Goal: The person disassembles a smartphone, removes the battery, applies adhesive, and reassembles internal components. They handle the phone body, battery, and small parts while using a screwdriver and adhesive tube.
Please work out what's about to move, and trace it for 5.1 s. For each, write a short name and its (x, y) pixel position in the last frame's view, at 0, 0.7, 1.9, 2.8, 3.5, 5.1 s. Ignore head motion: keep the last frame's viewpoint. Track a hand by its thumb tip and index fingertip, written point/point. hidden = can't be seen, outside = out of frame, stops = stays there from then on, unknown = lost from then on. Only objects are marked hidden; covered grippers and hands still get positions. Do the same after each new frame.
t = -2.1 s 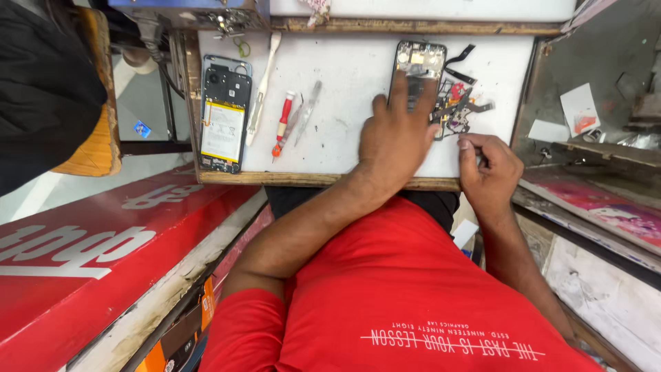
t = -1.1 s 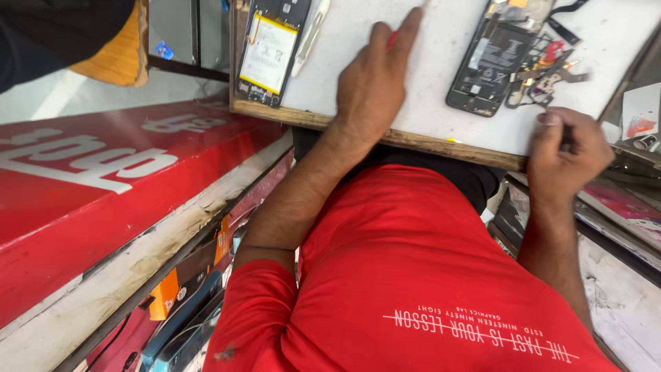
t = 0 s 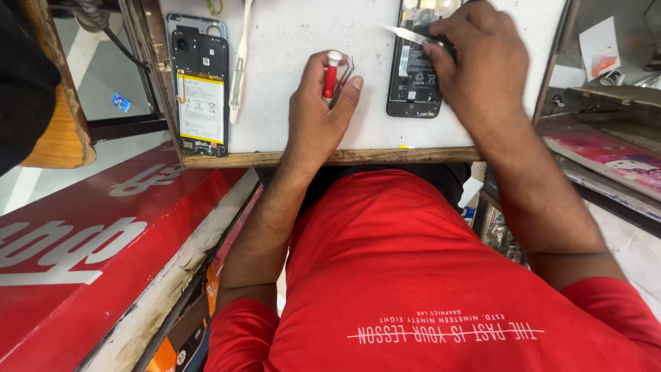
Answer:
red screwdriver bunched with tweezers: (332, 83) (377, 49) (559, 1) outside stops
opened phone with white and yellow battery: (200, 89) (200, 89) (200, 89) (198, 73) (202, 68) (198, 64)
left hand: (357, 80)/(343, 63) (388, 54)/(371, 26) (559, 33)/outside (238, 105)/(192, 68) (236, 96)/(201, 59) (244, 77)/(203, 49)
right hand: (438, 47)/(442, 36) (428, 38)/(434, 31) (529, 42)/outside outside (552, 24)/(552, 5) unknown

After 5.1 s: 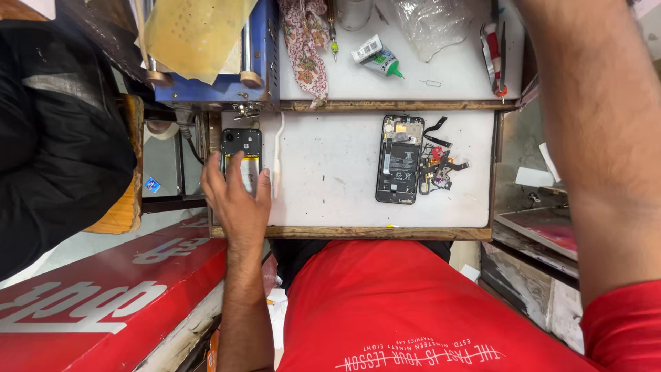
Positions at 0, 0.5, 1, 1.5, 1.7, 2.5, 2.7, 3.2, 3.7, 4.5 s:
phone screen with yellow backing: hidden hidden outside (382, 238) (371, 234) (373, 245) (374, 246) (358, 253) stops
left hand: (267, 175)/(240, 155) (282, 184)/(276, 171) (309, 189)/(307, 178) (362, 242)/(354, 193) (356, 246)/(336, 199) (360, 259)/(347, 208) (361, 259)/(350, 207) (375, 224)/(369, 205) (369, 218)/(368, 200) (355, 263)/(343, 236)

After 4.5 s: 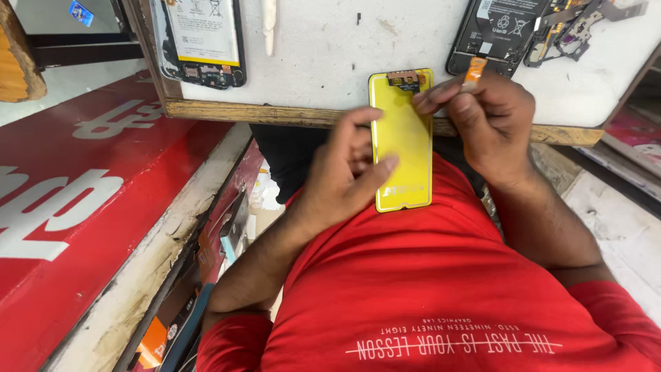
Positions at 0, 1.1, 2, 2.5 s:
phone screen with yellow backing: (402, 141) (452, 101) (432, 90) (437, 44)
left hand: (391, 157)/(375, 114) (423, 161)/(433, 93) (429, 112)/(437, 80) (421, 76)/(410, 54)
right hand: (457, 97)/(441, 104) (588, 83)/(559, 90) (444, 80)/(450, 44) (465, 32)/outside

